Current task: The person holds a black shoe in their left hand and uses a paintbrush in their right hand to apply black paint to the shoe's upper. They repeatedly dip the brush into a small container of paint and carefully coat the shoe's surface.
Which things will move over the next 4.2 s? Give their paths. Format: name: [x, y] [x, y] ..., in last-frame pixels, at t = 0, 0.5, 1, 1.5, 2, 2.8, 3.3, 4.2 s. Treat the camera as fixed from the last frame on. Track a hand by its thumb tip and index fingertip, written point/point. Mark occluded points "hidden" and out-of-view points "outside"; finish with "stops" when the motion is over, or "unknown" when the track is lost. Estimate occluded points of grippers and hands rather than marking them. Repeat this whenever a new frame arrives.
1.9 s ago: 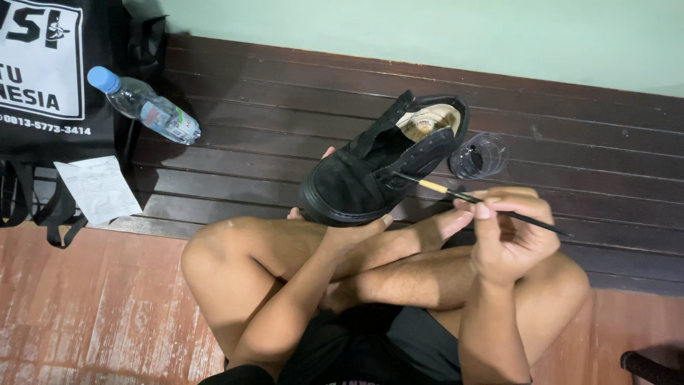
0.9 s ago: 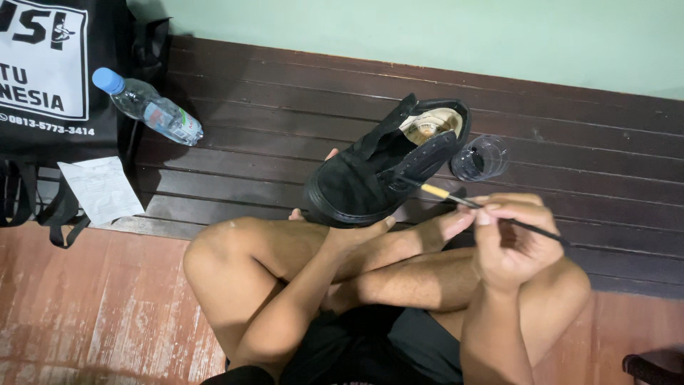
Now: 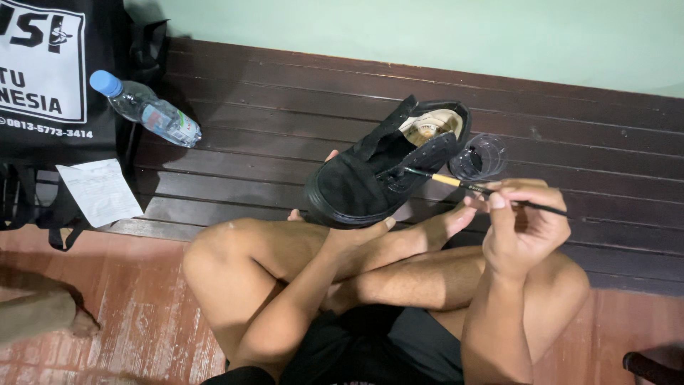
thin black paintbrush with yellow band: [487, 191] [488, 196] [500, 192] [503, 192] [469, 209] [472, 215] [470, 217] [466, 212]
left hand: [389, 219]/[368, 178] [386, 211]/[334, 154] [384, 210]/[332, 151] [386, 211]/[335, 153] [389, 214]/[372, 177] [394, 213]/[377, 193] [398, 215]/[379, 200] [406, 211]/[385, 197]
right hand: [496, 189]/[506, 194] [497, 194]/[507, 198] [510, 193]/[522, 200] [510, 191]/[523, 197] [462, 206]/[473, 215] [468, 213]/[479, 217] [463, 216]/[474, 221] [460, 212]/[469, 220]

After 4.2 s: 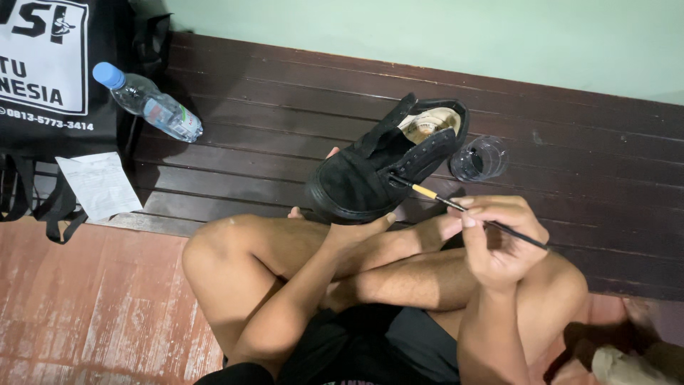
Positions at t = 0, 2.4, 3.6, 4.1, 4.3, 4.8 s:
black sneaker: [386, 161] [391, 180] [397, 247] [357, 233] [366, 230] [361, 220]
thin black paintbrush with yellow band: [469, 212] outside [589, 355] [504, 315] [491, 345] [536, 274]
left hand: [409, 209]/[388, 195] [396, 234]/[371, 179] [397, 324]/[364, 251] [367, 309]/[354, 264] [374, 301]/[362, 265] [376, 289]/[316, 225]
right hand: [463, 211]/[473, 219] outside [607, 358]/[646, 384] [507, 336]/[519, 347] [487, 365]/[506, 374] [548, 295]/[565, 301]

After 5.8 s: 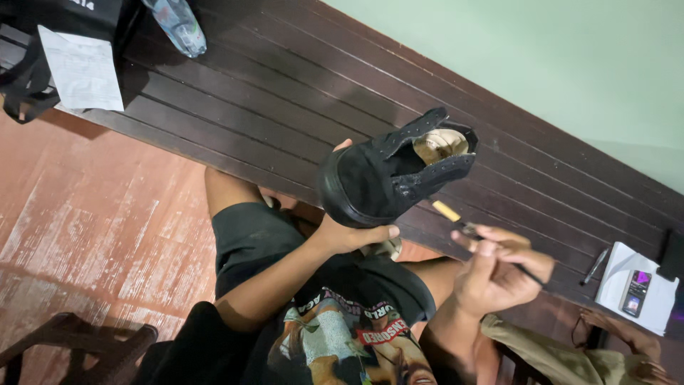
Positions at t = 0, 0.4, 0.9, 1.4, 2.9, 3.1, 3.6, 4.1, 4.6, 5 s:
thin black paintbrush with yellow band: [479, 236] [488, 218] [497, 210] [508, 211] [468, 239] [467, 239] [476, 241] [484, 244] [499, 230] [488, 236]
left hand: [394, 226]/[346, 142] [390, 224]/[356, 155] [380, 229]/[380, 203] [374, 229]/[360, 184] [393, 221]/[359, 170] [398, 217]/[349, 142] [403, 215]/[353, 140] [400, 216]/[352, 141] [392, 230]/[384, 221] [393, 232]/[387, 220]
right hand: [494, 242]/[510, 254] [507, 222]/[519, 236] [513, 212]/[526, 222] [517, 211]/[534, 223] [476, 246]/[489, 261] [478, 245]/[494, 259] [481, 244]/[497, 259] [489, 248]/[503, 259] [510, 237]/[517, 252] [492, 235]/[505, 254]

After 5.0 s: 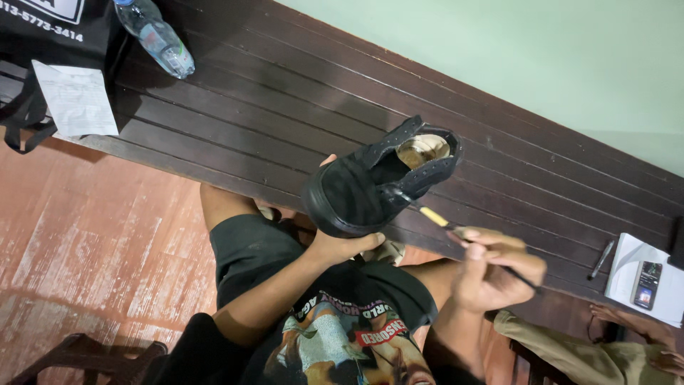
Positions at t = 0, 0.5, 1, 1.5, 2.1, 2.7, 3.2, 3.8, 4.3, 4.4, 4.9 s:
black sneaker: [378, 180] [378, 179] [375, 180] [366, 178] [341, 172] [332, 173] [338, 174] [363, 182] stops
thin black paintbrush with yellow band: [468, 240] [490, 231] [497, 218] [485, 210] [493, 162] [459, 160] [459, 159] [508, 212] [488, 215] [486, 215] [500, 214]
left hand: [383, 238]/[376, 226] [375, 234]/[372, 220] [373, 234]/[372, 216] [363, 231]/[363, 208] [338, 222]/[336, 176] [329, 224]/[325, 181] [333, 226]/[329, 182] [364, 234]/[356, 237] [363, 240]/[361, 219] [363, 238]/[360, 218] [366, 241]/[362, 228]
right hand: [472, 238]/[487, 257] [495, 231]/[505, 245] [508, 218]/[518, 235] [500, 208]/[512, 225] [495, 165]/[500, 166] [459, 162]/[457, 158] [461, 160]/[461, 162] [528, 216]/[542, 225] [502, 218]/[517, 232] [502, 216]/[516, 231] [513, 216]/[527, 232]

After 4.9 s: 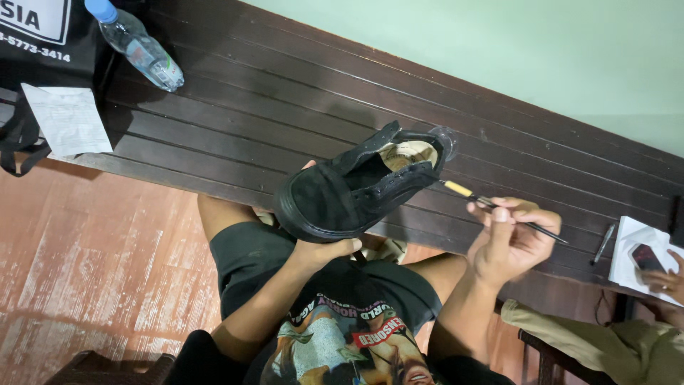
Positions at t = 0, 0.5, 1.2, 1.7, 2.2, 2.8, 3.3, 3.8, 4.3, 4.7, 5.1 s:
thin black paintbrush with yellow band: [493, 205] [506, 215] [504, 206] [503, 206] [499, 204] [477, 223] [476, 218] [441, 231] [451, 230] [467, 227] [444, 241]
left hand: [362, 240]/[357, 228] [361, 240]/[353, 223] [355, 238]/[321, 177] [353, 236]/[352, 223] [351, 235]/[352, 206] [347, 236]/[346, 200] [346, 236]/[343, 195] [351, 238]/[351, 214] [355, 236]/[354, 214] [361, 237]/[359, 221] [362, 240]/[360, 222]
right hand: [505, 206]/[520, 222] [514, 214]/[532, 227] [518, 211]/[533, 223] [517, 209]/[527, 225] [512, 208]/[523, 224] [473, 223]/[485, 243] [477, 224]/[485, 241] [440, 233]/[446, 254] [449, 232]/[460, 251] [468, 229]/[477, 247] [444, 240]/[455, 260]

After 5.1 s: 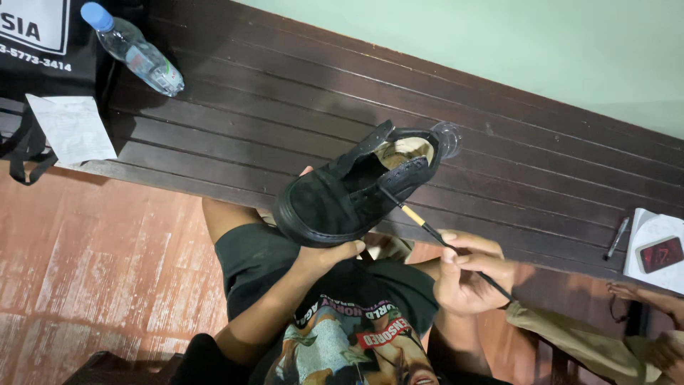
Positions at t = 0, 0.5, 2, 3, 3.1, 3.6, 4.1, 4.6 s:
black sneaker: [356, 186] [354, 192] [368, 185] stops
thin black paintbrush with yellow band: [446, 244] [466, 239] [515, 230] [484, 234] [523, 225] [490, 229] [481, 235] [505, 224]
left hand: [364, 242]/[361, 224] [355, 247]/[354, 217] [365, 244]/[360, 214] [362, 245]/[352, 249] [362, 246]/[353, 244] [367, 249]/[356, 248] [367, 247]/[360, 226] [365, 245]/[356, 252]
right hand: [445, 243]/[457, 263] [464, 242]/[473, 259] [515, 237]/[535, 248] [501, 236]/[521, 247] [524, 233]/[543, 247] [500, 233]/[518, 242] [495, 235]/[510, 244] [512, 229]/[529, 240]

